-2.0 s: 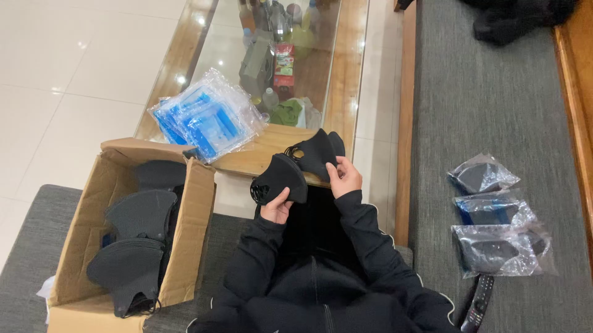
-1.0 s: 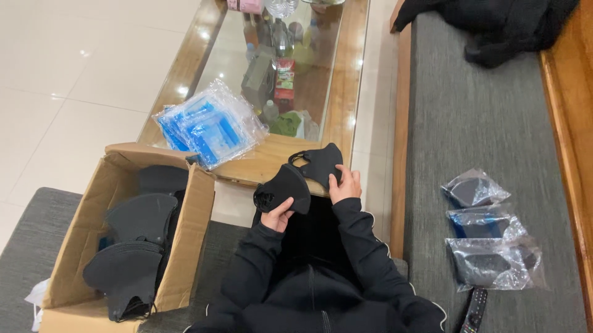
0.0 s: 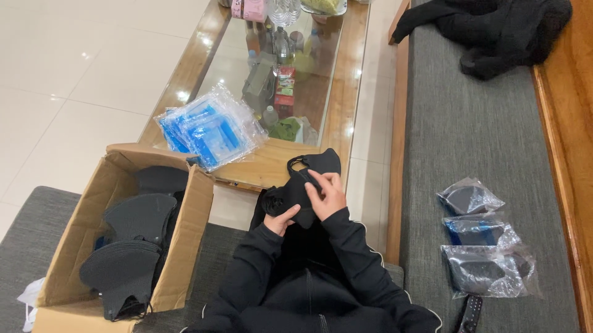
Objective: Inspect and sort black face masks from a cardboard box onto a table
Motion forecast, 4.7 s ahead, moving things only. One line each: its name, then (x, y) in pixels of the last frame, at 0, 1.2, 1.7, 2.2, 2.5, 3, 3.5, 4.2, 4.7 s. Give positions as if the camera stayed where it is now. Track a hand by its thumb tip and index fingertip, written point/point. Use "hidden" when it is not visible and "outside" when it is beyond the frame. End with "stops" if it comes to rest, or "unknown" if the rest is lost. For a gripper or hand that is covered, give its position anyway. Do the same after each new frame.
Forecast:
black face mask: hidden hidden (300, 184) (309, 172) (318, 169) (322, 168) stops
left hand: (303, 206)/(291, 193) (305, 203)/(293, 192) (299, 204)/(291, 194) (283, 196)/(288, 192) (288, 204)/(286, 197) (284, 202)/(286, 198) (291, 205)/(285, 192) (293, 205)/(288, 198) (297, 207)/(289, 197)
right hand: (307, 185)/(309, 172) (303, 193)/(310, 191) (303, 198)/(304, 193) (321, 187)/(326, 183) (330, 180)/(333, 179) (334, 178)/(339, 178) (324, 183)/(332, 173) (326, 183)/(333, 172) (301, 203)/(309, 178)

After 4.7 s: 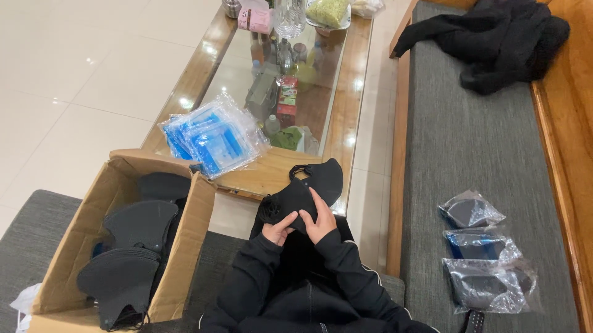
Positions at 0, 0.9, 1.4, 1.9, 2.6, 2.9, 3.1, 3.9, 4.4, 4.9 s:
black face mask: hidden hidden (301, 195) (301, 191) (325, 176) stops
right hand: (303, 209)/(311, 185) (303, 207)/(307, 201) (304, 212)/(304, 205) (306, 205)/(303, 200) (335, 189)/(337, 186) (335, 188)/(346, 178) (318, 194)/(326, 174) (313, 197)/(315, 181) (301, 206)/(305, 187) (299, 206)/(307, 183)

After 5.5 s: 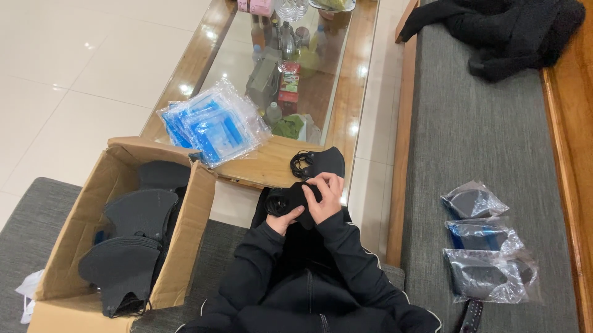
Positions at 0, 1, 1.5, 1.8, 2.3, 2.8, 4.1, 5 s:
stack of black face masks: (288, 200) (280, 194) (281, 191) (279, 187) (276, 190) (278, 192) (284, 200) (286, 199)
black face mask: hidden (299, 183) (310, 165) (322, 164) (322, 166) (327, 165) stops
left hand: (309, 208)/(294, 197) (296, 200)/(293, 196) (287, 193)/(291, 194) (286, 194)/(284, 190) (282, 192)/(288, 194) (288, 194)/(289, 201) (294, 210)/(289, 201) (303, 208)/(293, 195)
right hand: (303, 185)/(306, 184) (300, 197)/(302, 192) (322, 180)/(326, 178) (332, 175)/(334, 176) (333, 176)/(346, 168) (314, 187)/(315, 168) (313, 194)/(318, 176) (300, 194)/(304, 171)

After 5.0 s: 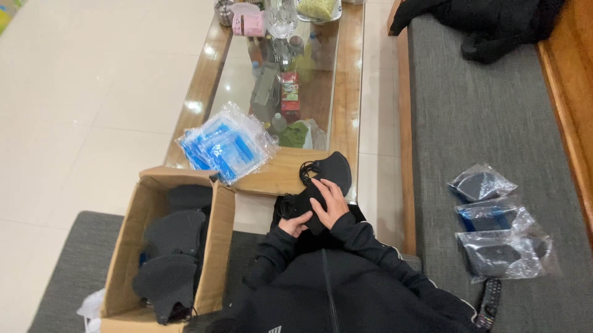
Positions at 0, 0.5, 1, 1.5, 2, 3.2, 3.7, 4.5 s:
black face mask: hidden hidden (316, 190) (321, 177) (338, 166) stops
left hand: (316, 212)/(305, 200) (317, 213)/(306, 200) (313, 211)/(302, 201) (305, 201)/(301, 193) (302, 207)/(299, 200) (307, 211)/(305, 204) (308, 209)/(307, 204) (313, 214)/(310, 208)
right hand: (311, 200)/(312, 179) (310, 194)/(308, 192) (315, 208)/(316, 203) (325, 190)/(324, 186) (347, 185)/(351, 178) (340, 186)/(348, 174) (341, 186)/(349, 174) (313, 204)/(317, 179)

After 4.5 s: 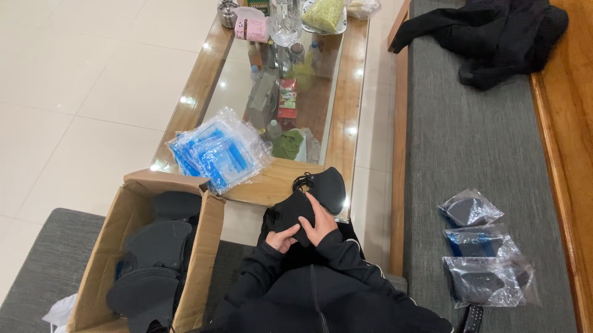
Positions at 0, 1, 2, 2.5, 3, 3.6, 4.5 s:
black face mask: hidden (300, 208) (317, 184) (325, 187) stops
right hand: (301, 216)/(307, 191) (300, 216)/(302, 206) (328, 201)/(329, 198) (336, 199)/(345, 190) (332, 201)/(338, 188) (333, 201)/(339, 188) (306, 213)/(308, 192)

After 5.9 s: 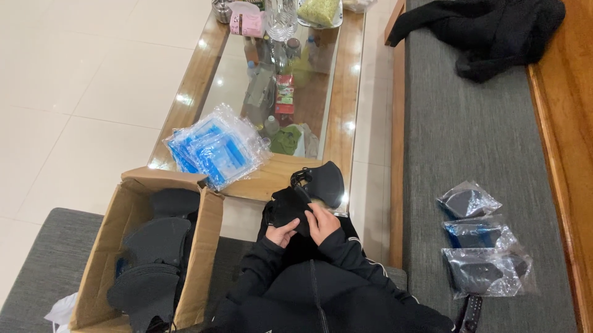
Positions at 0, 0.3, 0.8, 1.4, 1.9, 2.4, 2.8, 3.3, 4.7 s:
black face mask: (300, 197) (297, 196) (318, 181) stops
left hand: (302, 219)/(293, 209) (295, 212)/(288, 205) (284, 212)/(281, 203) (287, 212)/(286, 202) (290, 215)/(289, 210) (294, 218)/(289, 209) (298, 217)/(290, 207) (303, 223)/(294, 209) (296, 218)/(289, 207)
right hand: (306, 211)/(307, 206) (309, 202)/(307, 198) (329, 192)/(333, 185) (333, 188)/(340, 179) (320, 196)/(325, 177) (320, 197)/(325, 178) (306, 204)/(306, 185) (300, 203)/(297, 190) (310, 203)/(314, 195)

